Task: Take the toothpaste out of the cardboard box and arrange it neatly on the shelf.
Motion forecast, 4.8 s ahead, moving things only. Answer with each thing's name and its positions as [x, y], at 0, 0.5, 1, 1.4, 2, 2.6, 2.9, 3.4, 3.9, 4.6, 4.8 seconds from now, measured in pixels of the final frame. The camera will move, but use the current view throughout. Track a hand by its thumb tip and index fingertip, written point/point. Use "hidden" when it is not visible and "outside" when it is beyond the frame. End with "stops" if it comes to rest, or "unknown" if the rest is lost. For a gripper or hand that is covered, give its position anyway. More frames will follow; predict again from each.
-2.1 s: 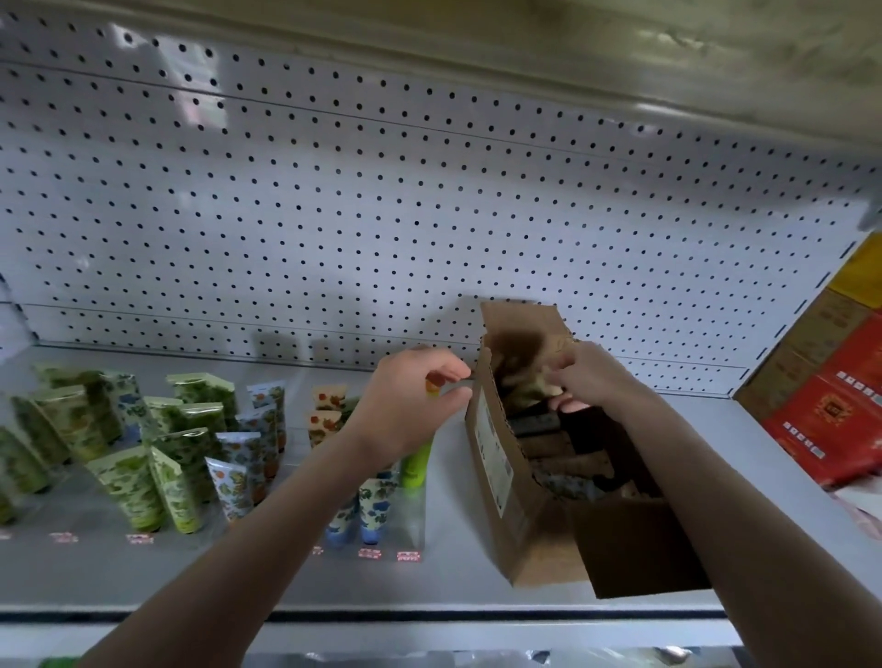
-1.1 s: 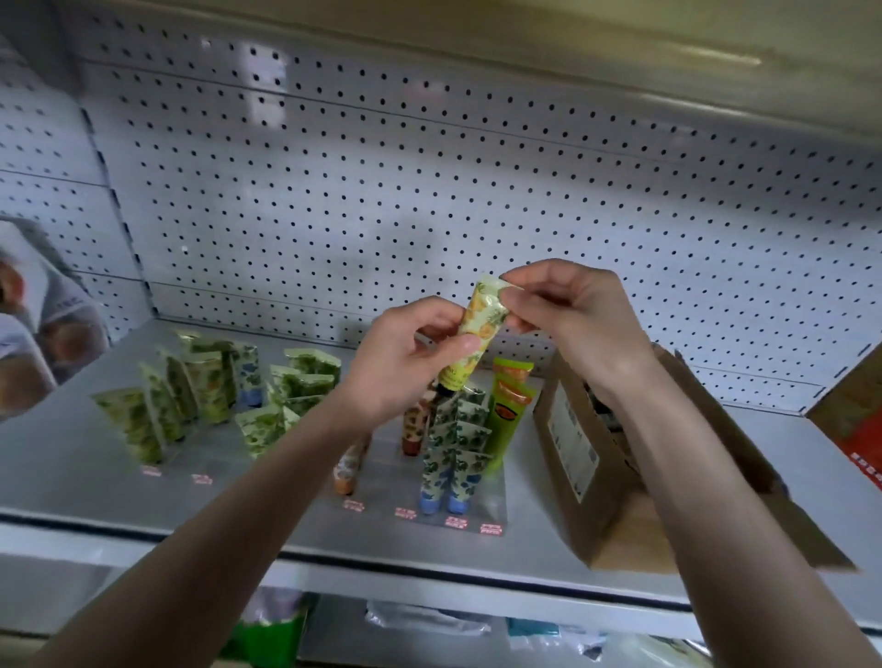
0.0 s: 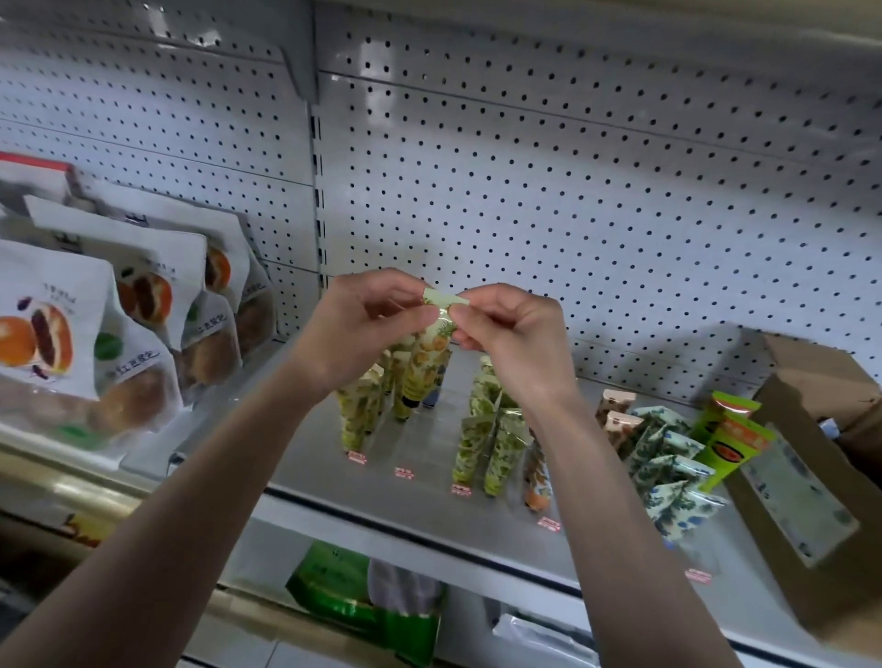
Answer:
yellow-green patterned tube: [425, 355] [413, 378] [401, 385] [400, 394] stops
left hand: [437, 315]/[439, 301] [408, 350]/[405, 345] [403, 349]/[394, 350] [404, 353]/[398, 350] [404, 361]/[400, 362] [437, 326]/[438, 321] [528, 328]/[531, 313] [761, 393]/[757, 365] outside [881, 455]/[880, 438] outside
right hand: [454, 310]/[449, 299] [427, 343]/[420, 336] [416, 351]/[405, 347] [418, 360]/[403, 358] [424, 364]/[406, 363] [478, 327]/[479, 320] [574, 327]/[578, 317] [836, 368]/[832, 361] outside outside outside

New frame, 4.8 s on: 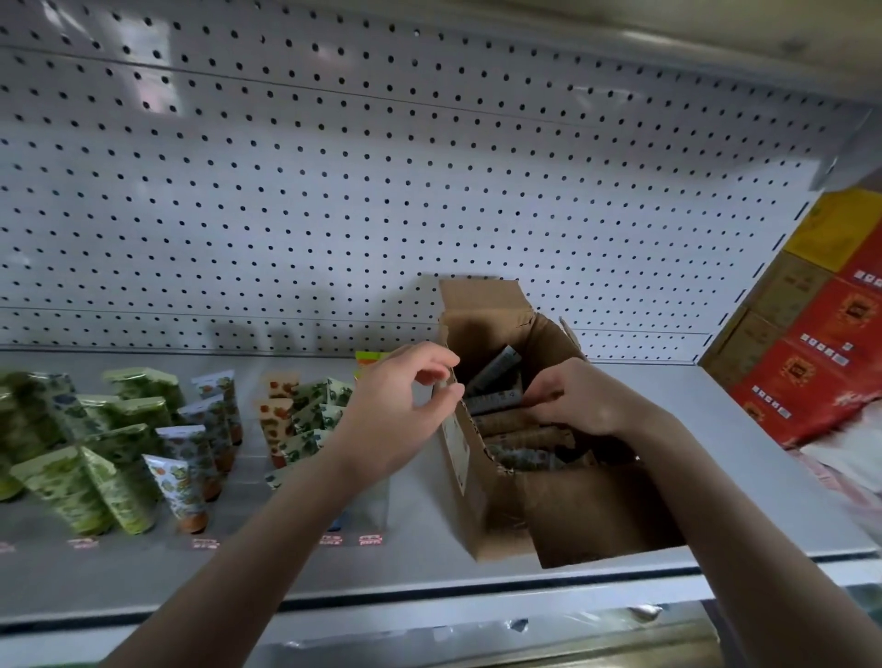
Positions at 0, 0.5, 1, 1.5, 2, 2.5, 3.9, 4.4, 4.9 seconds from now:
light blue tube with orange fruit print: [524, 457] [512, 457] [535, 360] [426, 359] [281, 388] [153, 419] [206, 373] [233, 385] [242, 401]
left hand: [459, 381]/[463, 363] [462, 383]/[465, 367] [466, 381]/[467, 361] [433, 385]/[430, 376] [298, 421]/[297, 407] [194, 401]/[194, 367] [217, 338]/[220, 342] [244, 349]/[238, 360] [251, 353]/[245, 363]
right hand: [523, 408]/[519, 404] [527, 437]/[526, 431] [556, 345]/[553, 331] [443, 307]/[453, 293] [302, 348]/[303, 343] [228, 363]/[211, 356] [236, 338]/[223, 333] [274, 335]/[266, 325] [285, 347]/[281, 334]

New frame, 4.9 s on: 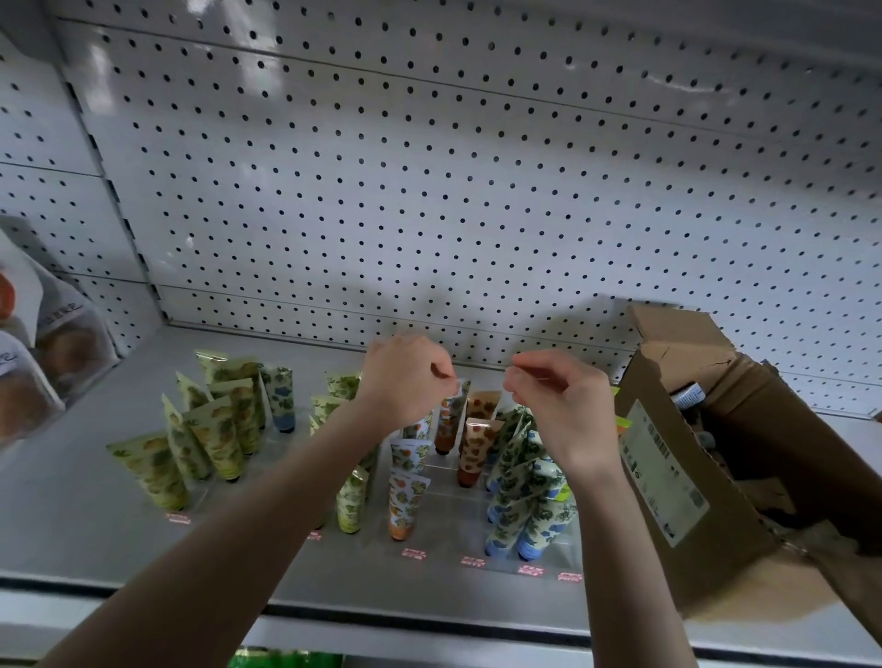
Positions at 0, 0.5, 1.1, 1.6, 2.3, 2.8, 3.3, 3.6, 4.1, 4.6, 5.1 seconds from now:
peach tube with red fruit print: [764, 502] [764, 502] [764, 502] [764, 502] [764, 502] [718, 492] [796, 417] [744, 409] [556, 407] [482, 448] [479, 469]
left hand: [459, 368]/[450, 377] [455, 373]/[449, 381] [455, 376]/[439, 381] [537, 353]/[534, 348] [731, 428]/[726, 410] [701, 424]/[699, 418] [741, 443]/[734, 410] [762, 437]/[736, 386] [552, 419]/[561, 411] [482, 412]/[487, 407] [484, 424]/[478, 434]
right hand: [511, 371]/[507, 357] [511, 371]/[509, 357] [514, 377]/[511, 363] [610, 351]/[609, 338] [777, 462]/[766, 441] [747, 466]/[729, 463] [819, 393]/[819, 393] [781, 358]/[791, 375] [591, 377]/[597, 367] [501, 407]/[493, 407] [491, 433]/[486, 430]

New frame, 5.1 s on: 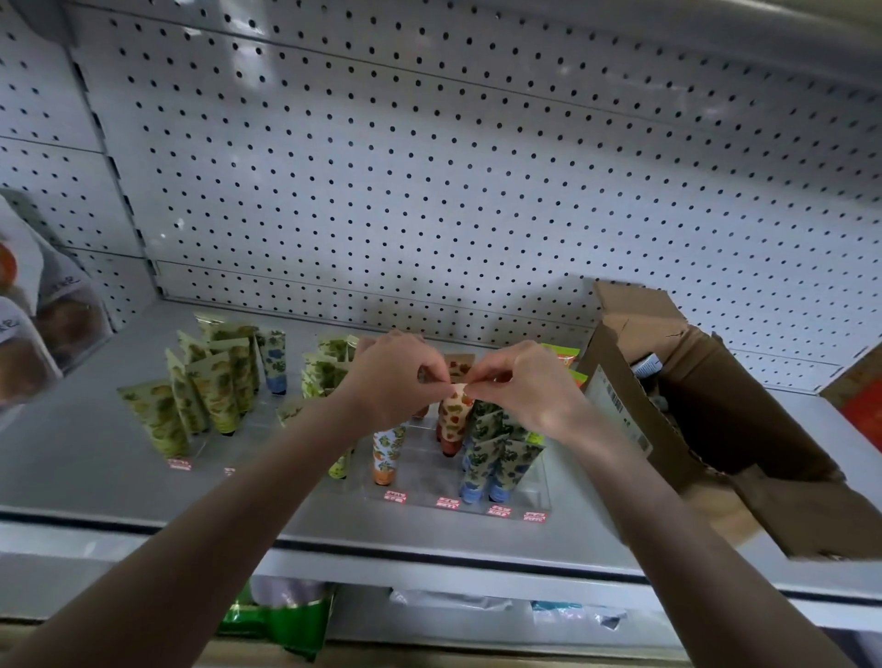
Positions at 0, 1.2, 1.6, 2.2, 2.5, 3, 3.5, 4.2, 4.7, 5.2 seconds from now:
pale green tube with blueberry print: [710, 465] [710, 465] [710, 465] [710, 465] [710, 465] [703, 459] [697, 455] [751, 355] [672, 348] [538, 368]
left hand: [457, 375]/[453, 385] [458, 381]/[447, 391] [521, 359]/[523, 359] [653, 384]/[652, 376] [674, 382]/[674, 374] [670, 374]/[671, 369] [661, 375]/[664, 370] [671, 368]/[673, 363] [645, 345]/[650, 331] [525, 368]/[522, 356]
right hand: [465, 384]/[460, 383] [484, 374]/[473, 375] [588, 339]/[586, 335] [709, 382]/[710, 376] [696, 404]/[694, 399] [691, 462]/[676, 438] [684, 437]/[666, 434] [763, 315]/[761, 326] [689, 279]/[698, 300] [555, 321]/[552, 316]

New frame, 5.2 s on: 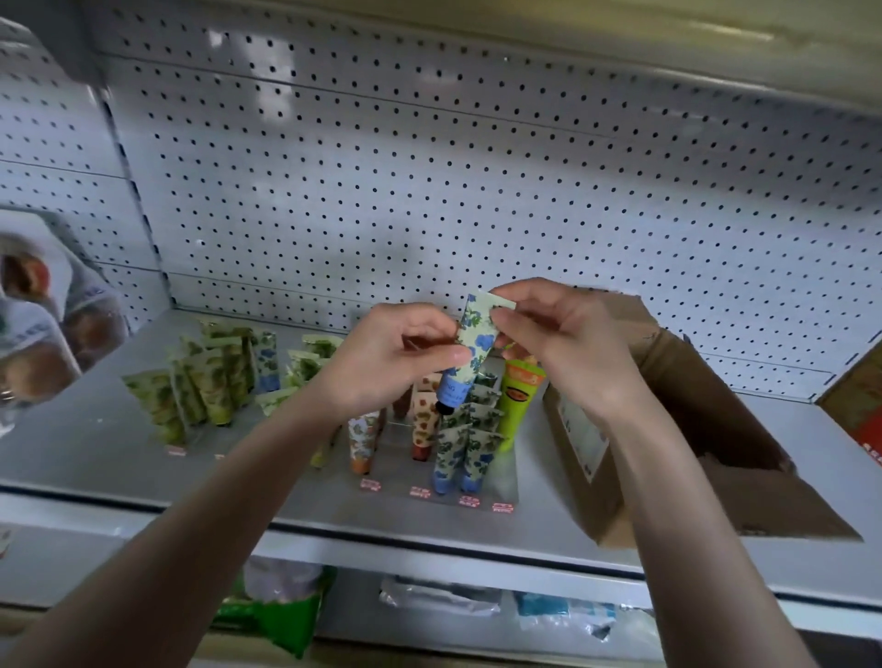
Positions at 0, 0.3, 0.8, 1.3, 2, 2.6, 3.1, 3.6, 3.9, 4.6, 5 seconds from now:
pale green tube with blueberry print: [470, 350] [426, 360] [253, 314] [218, 339] [253, 345] [273, 349] [279, 362] [284, 353] stops
left hand: [469, 354]/[467, 344] [431, 364]/[428, 352] [268, 290]/[273, 274] [225, 306]/[227, 308] [257, 315]/[251, 314] [273, 314]/[271, 317] [279, 326]/[276, 330] [273, 312]/[271, 318] [282, 288]/[285, 292] [538, 337]/[537, 315] [626, 371]/[620, 353]
right hand: [492, 311]/[484, 304] [454, 319]/[446, 311] [282, 280]/[267, 264] [236, 308]/[233, 303] [264, 310]/[258, 312] [278, 310]/[275, 314] [282, 324]/[280, 324] [287, 307]/[286, 308] [317, 289]/[318, 287] [581, 314]/[587, 310] [663, 347]/[661, 341]

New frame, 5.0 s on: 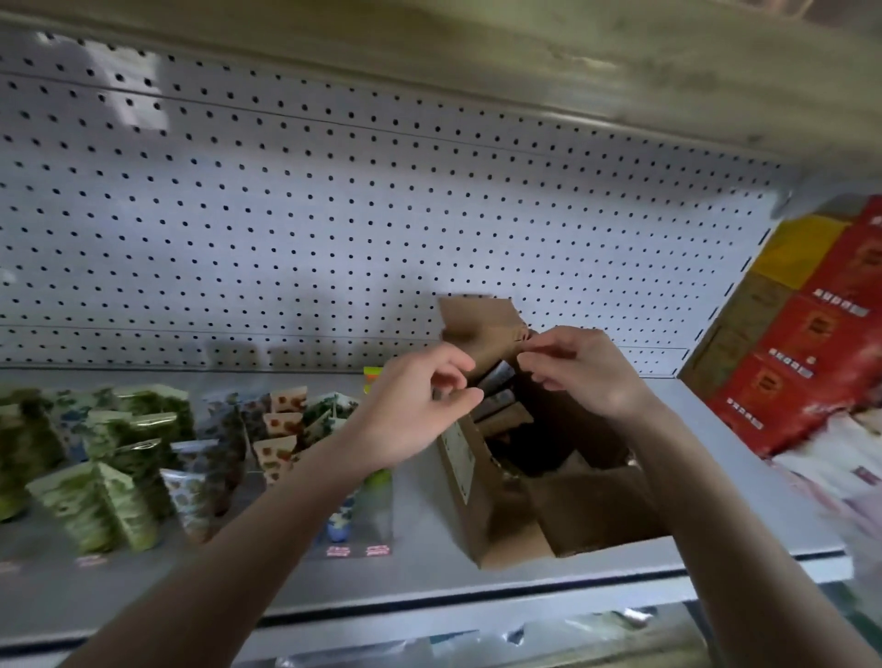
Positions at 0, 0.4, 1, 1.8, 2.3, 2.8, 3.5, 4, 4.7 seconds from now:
light blue tube with orange fruit print: [493, 404] [493, 404] [489, 406] [522, 340] [420, 324] [269, 359] [188, 397] [211, 398] [227, 434]
left hand: [478, 388]/[473, 367] [462, 368]/[462, 352] [447, 359]/[447, 343] [480, 365]/[462, 325] [368, 312]/[382, 313] [230, 322]/[237, 327] [189, 356]/[184, 349] [223, 359]/[215, 360] [234, 398]/[228, 405]
right hand: [518, 355]/[517, 348] [497, 378]/[503, 376] [507, 395]/[515, 399] [569, 316]/[562, 337] [483, 322]/[467, 345] [290, 384]/[296, 359] [206, 384]/[206, 366] [243, 357]/[230, 352] [249, 389]/[246, 388]

